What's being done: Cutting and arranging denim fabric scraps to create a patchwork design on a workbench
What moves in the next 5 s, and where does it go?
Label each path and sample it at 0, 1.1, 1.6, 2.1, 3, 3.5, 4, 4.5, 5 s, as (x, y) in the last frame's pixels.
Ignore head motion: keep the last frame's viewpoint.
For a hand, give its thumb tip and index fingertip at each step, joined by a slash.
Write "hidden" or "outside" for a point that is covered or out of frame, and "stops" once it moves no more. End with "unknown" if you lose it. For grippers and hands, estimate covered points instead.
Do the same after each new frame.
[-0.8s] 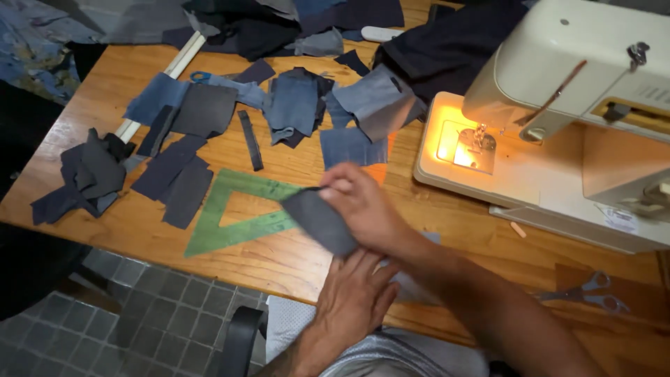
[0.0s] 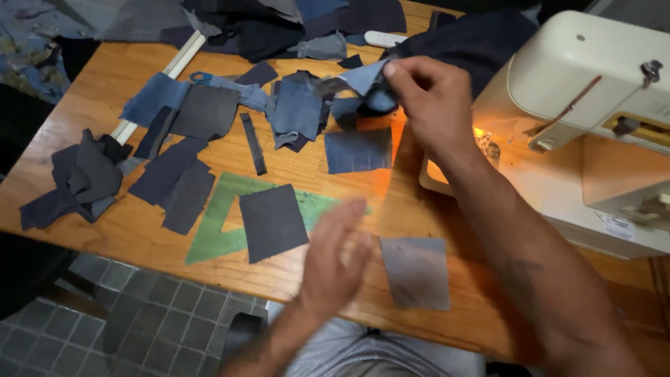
three-patch denim strip: (367, 86) (400, 269) (325, 260) (339, 264) (411, 273) stops
light gray-blue fabric square: (416, 272) (416, 272) (416, 272) (416, 272) (459, 308) (398, 286) (393, 266) (393, 274) (392, 273)
left hand: (367, 237)/(364, 206) (357, 268)/(371, 232) (281, 253)/(277, 229) (403, 304)/(398, 254) (452, 327)/(478, 313) (400, 287)/(406, 251) (393, 248)/(401, 225) (400, 249)/(406, 226) (394, 244)/(406, 221)
right hand: (389, 66)/(385, 77) (471, 229)/(479, 230) (408, 263)/(415, 256) (453, 296)/(463, 271) (443, 370)/(447, 328) (417, 317)/(415, 317) (412, 298)/(415, 298) (420, 303)/(420, 317) (413, 306)/(417, 311)

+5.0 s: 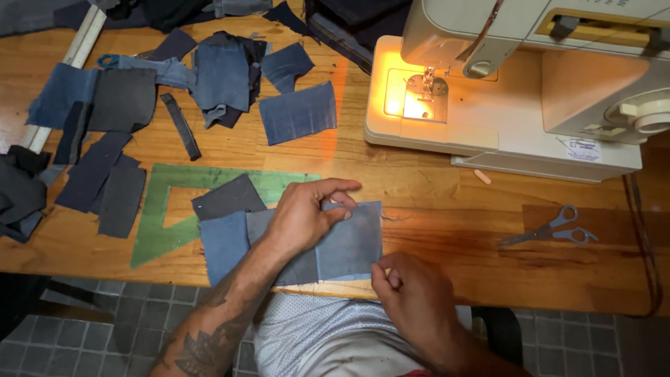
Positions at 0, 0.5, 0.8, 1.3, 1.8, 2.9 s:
left hand: (349, 211)/(358, 184) (354, 214)/(359, 179) (335, 217)/(329, 153) (328, 229)/(324, 163) (328, 226)/(329, 165) (380, 275)/(372, 272)
right hand: (376, 270)/(381, 275) (370, 257)/(378, 252) (372, 219)/(371, 190) (377, 219)/(379, 201) (374, 217)/(378, 189) (382, 230)/(383, 202)

